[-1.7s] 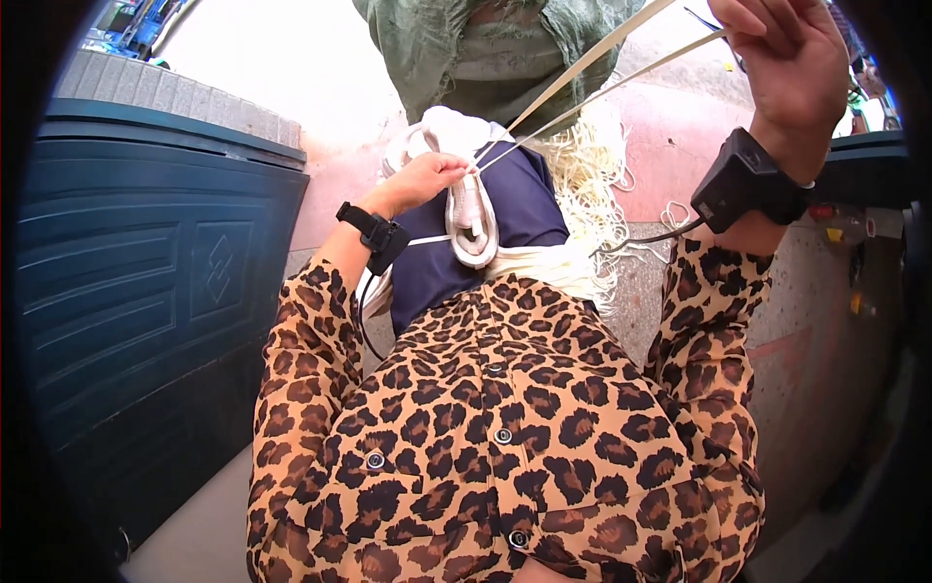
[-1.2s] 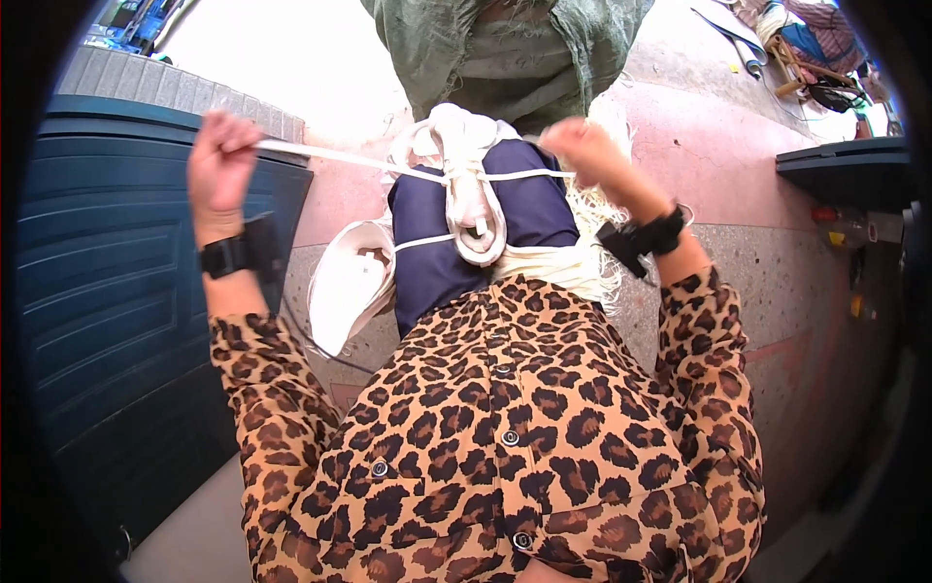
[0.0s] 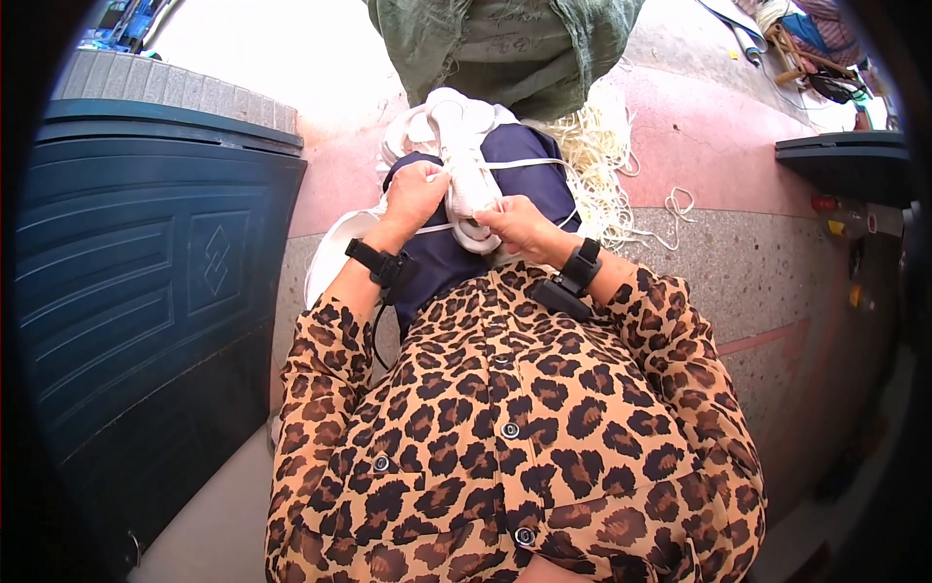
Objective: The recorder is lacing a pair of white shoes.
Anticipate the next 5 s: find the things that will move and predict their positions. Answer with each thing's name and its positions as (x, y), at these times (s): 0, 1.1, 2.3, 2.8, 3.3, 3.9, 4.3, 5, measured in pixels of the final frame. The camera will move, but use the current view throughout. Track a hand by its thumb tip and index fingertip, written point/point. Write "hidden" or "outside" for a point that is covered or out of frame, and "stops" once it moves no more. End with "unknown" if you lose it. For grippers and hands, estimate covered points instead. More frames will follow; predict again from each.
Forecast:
left hand: (447, 174)/(443, 178) (456, 175)/(451, 182) (466, 160)/(460, 152) outside (288, 82)/(284, 73) (455, 175)/(458, 174) (457, 174)/(463, 175) (286, 157)/(299, 154)
right hand: (475, 215)/(484, 228) (476, 218)/(484, 230) (486, 165)/(496, 170) (506, 159)/(512, 159) (481, 164)/(486, 174) (484, 160)/(496, 170) (474, 160)/(476, 173) (468, 167)/(464, 160)

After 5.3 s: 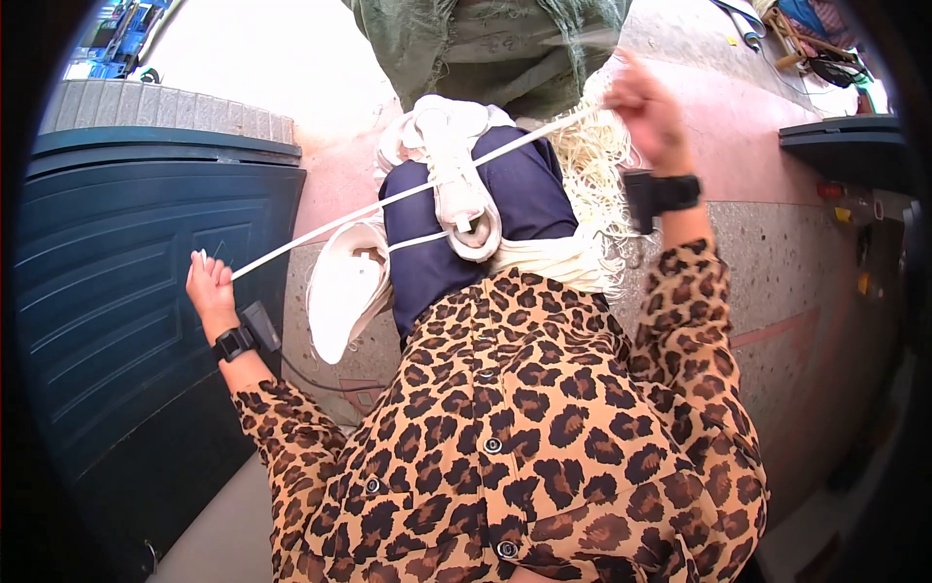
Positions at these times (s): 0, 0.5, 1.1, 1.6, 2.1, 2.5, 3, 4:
left hand: (193, 249)/(202, 256) (421, 204)/(426, 196) (429, 193)/(427, 194) (444, 193)/(434, 197) (441, 191)/(437, 190) (422, 188)/(428, 177) (437, 186)/(431, 191) (449, 192)/(452, 194)
right hand: (631, 73)/(612, 51) (537, 174)/(525, 166) (496, 174)/(495, 174) (486, 183)/(496, 180) (496, 181)/(490, 175) (563, 67)/(553, 64) (461, 195)/(459, 200) (583, 115)/(559, 127)

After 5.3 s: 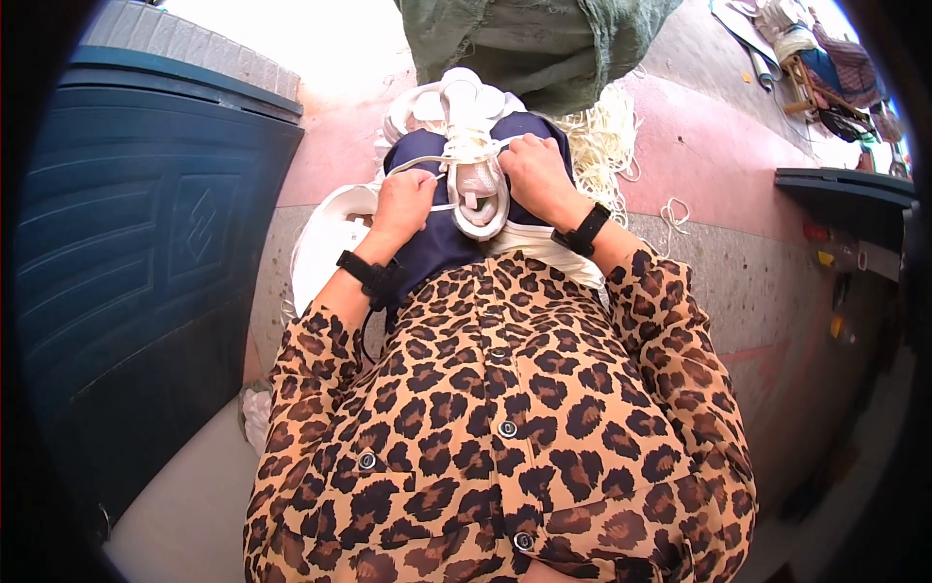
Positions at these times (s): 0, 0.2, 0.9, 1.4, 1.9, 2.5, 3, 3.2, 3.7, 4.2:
white shoe upper: (472, 157) (472, 158) (475, 154) (477, 157) (473, 134) (473, 134) (473, 134) (473, 134) hidden hidden
cream flat shoelace: (470, 149) (471, 149) (475, 147) (479, 142) (489, 143) (489, 143) (489, 143) (489, 143) hidden hidden
white shoe upper: (332, 240) (332, 240) (332, 240) (332, 240) (332, 240) (298, 213) (377, 105) (388, 139) (488, 149) (517, 149)
left hand: (433, 179)/(436, 186) (441, 175)/(437, 177) (437, 171)/(436, 164) (476, 155)/(473, 153) (315, 249)/(291, 227) (269, 185)/(260, 149) (370, 173)/(371, 156) (393, 196)/(390, 180) (379, 168)/(365, 152) (396, 145)/(416, 159)
right hand: (513, 169)/(511, 169) (510, 172)/(507, 171) (524, 160)/(523, 157) (506, 152)/(502, 152) (580, 142)/(581, 127) (376, 233)/(371, 199) (405, 148)/(389, 130) (411, 161)/(405, 151) (517, 150)/(495, 144) (552, 131)/(521, 127)

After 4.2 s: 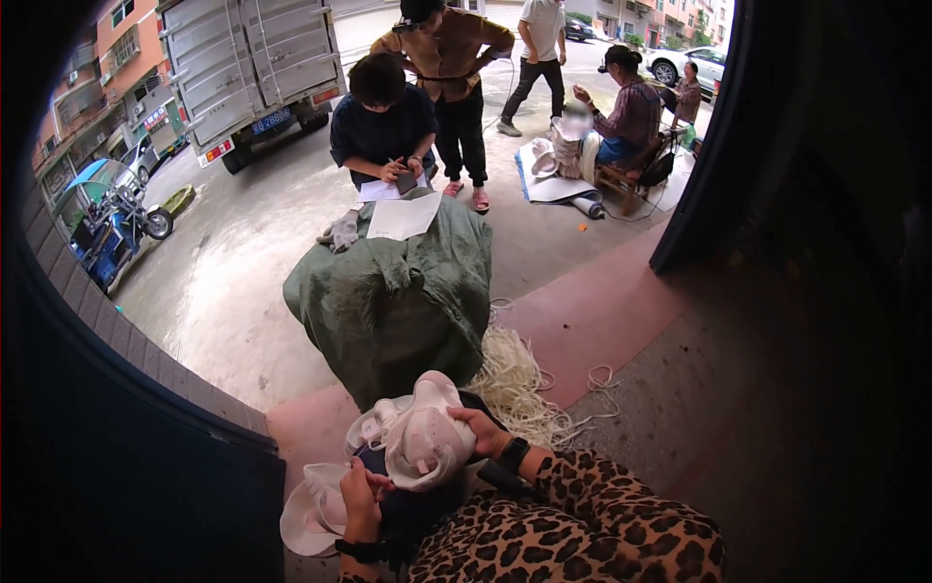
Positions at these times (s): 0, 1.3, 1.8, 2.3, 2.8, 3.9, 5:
white shoe upper: (428, 434) (404, 438) (409, 435) (404, 439) (413, 438) stops
cream flat shoelace: hidden hidden hidden hidden hidden (486, 460) (455, 451)
left hand: (358, 461)/(375, 465) (425, 484)/(402, 457) (428, 486)/(416, 446) (429, 484)/(440, 459) (443, 489)/(445, 465) (475, 467)/(473, 465) (416, 476)/(417, 484)
right hand: (448, 409)/(429, 417) (433, 429)/(418, 435) (448, 422)/(427, 427) (447, 447)/(446, 455) (441, 453)/(443, 433) (502, 453)/(500, 450) (489, 413)/(481, 405)

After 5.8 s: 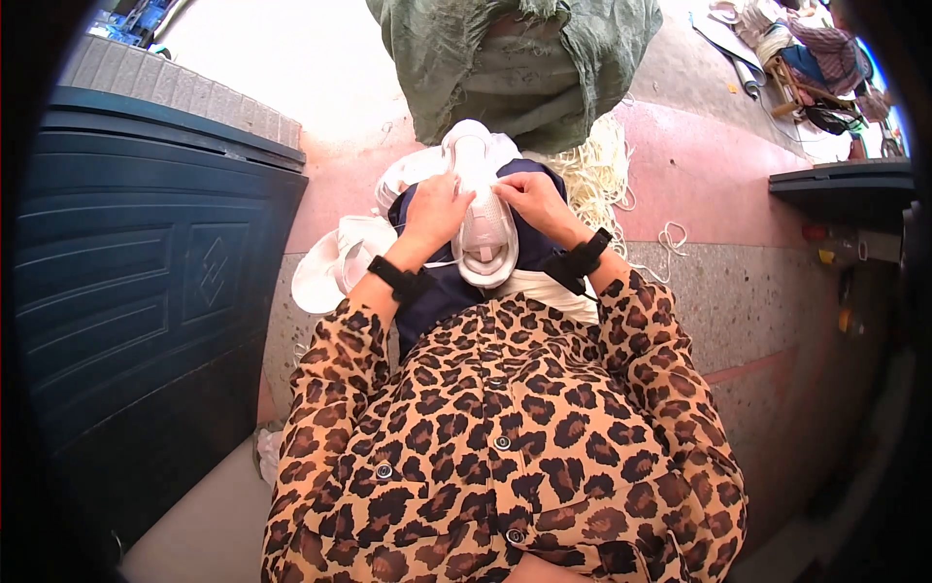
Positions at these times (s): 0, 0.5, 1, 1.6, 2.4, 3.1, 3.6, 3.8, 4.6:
left hand: (468, 194)/(456, 181) (477, 185)/(460, 181) (473, 184)/(456, 184) (472, 187)/(458, 179) (194, 198)/(200, 195) (230, 206)/(230, 180) (446, 194)/(449, 200) (444, 185)/(441, 189) (463, 198)/(448, 191)
right hand: (497, 190)/(498, 190) (494, 172)/(500, 178) (488, 174)/(492, 185) (481, 178)/(481, 178) (596, 194)/(592, 188) (777, 157)/(762, 140) (504, 181)/(502, 183) (504, 179)/(504, 181) (497, 189)/(509, 187)

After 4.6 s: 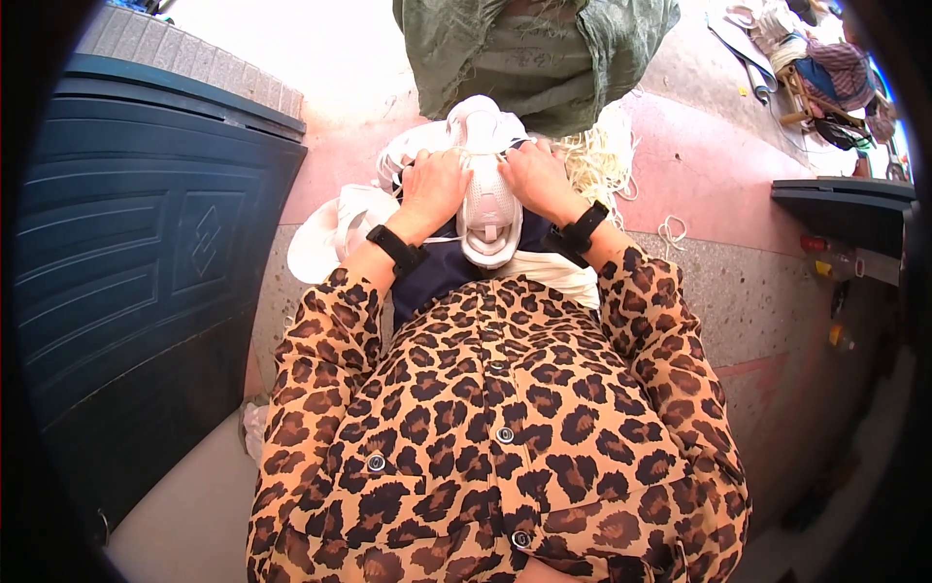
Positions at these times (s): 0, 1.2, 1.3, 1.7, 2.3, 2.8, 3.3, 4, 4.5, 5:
cream flat shoelace: (484, 154) (469, 163) (455, 157) (471, 160) (473, 158) (498, 154) (488, 161) (480, 169) (495, 154) (532, 158)
left hand: (468, 173)/(454, 164) (464, 178)/(462, 176) (457, 177)/(455, 176) (461, 169)/(461, 168) (466, 179)/(472, 168) (505, 182)/(503, 179) (491, 185)/(489, 182) (456, 165)/(446, 166) (446, 145)/(442, 141) (493, 146)/(509, 130)
right hand: (504, 166)/(515, 164) (468, 188)/(460, 180) (454, 174)/(451, 169) (485, 175)/(486, 173) (482, 188)/(485, 179) (523, 165)/(511, 168) (497, 183)/(488, 172) (493, 190)/(479, 194) unknown

